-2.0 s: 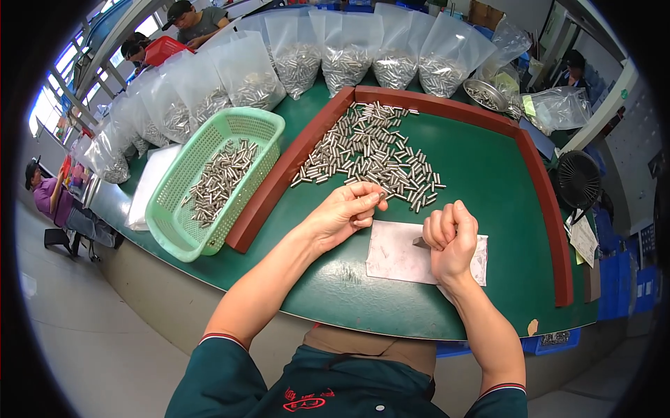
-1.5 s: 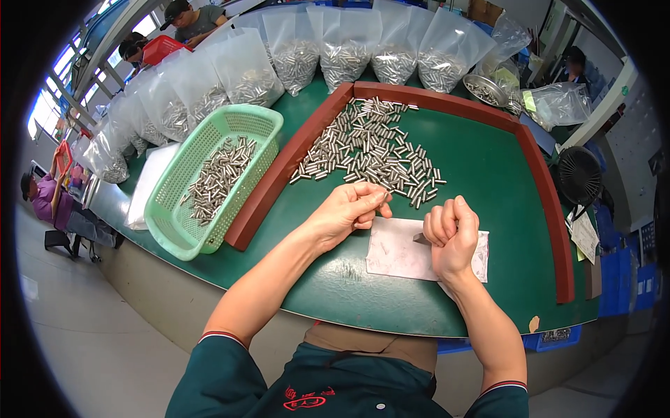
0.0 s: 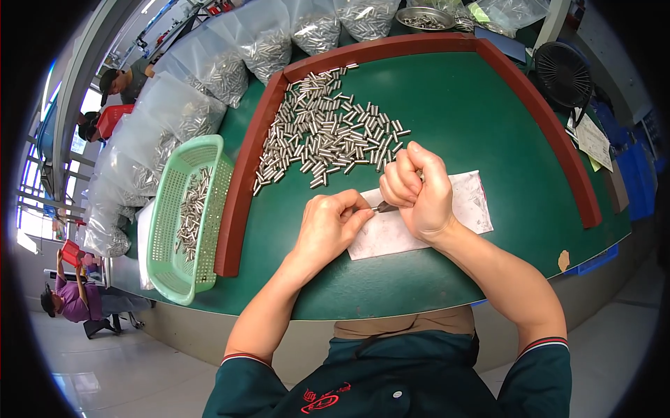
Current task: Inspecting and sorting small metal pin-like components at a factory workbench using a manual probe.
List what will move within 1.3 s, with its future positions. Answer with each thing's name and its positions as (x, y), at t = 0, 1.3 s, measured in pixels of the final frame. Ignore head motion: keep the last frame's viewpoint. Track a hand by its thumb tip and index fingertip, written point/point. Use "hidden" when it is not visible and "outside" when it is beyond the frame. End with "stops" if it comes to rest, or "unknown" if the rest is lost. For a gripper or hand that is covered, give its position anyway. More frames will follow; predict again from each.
small silver metal pin: (372, 209) (338, 173)
left hand: (365, 214)/(358, 213) (330, 175)/(337, 180)

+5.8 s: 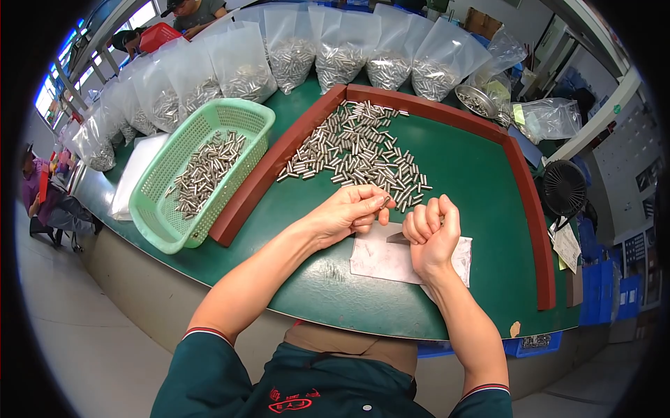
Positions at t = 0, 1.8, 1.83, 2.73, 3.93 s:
small silver metal pin: (385, 201) (381, 236) (381, 236) (368, 196) hidden
left hand: (381, 198)/(388, 205) (374, 237)/(369, 235) (374, 237)/(369, 234) (364, 192)/(374, 196) (351, 204)/(347, 197)

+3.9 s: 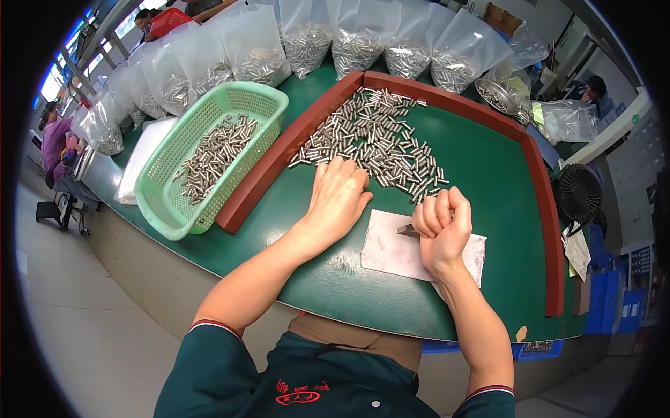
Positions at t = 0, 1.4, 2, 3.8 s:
left hand: (363, 196)/(360, 188) (382, 180)/(393, 181) (354, 189)/(346, 185) (343, 187)/(336, 186)

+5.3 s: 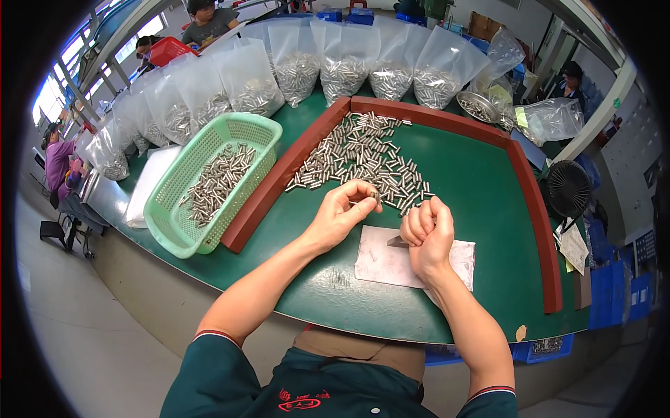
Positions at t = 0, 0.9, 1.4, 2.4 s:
small silver metal pin: (374, 195) (375, 239) stops
left hand: (370, 203)/(372, 200) (373, 243)/(367, 238) unknown

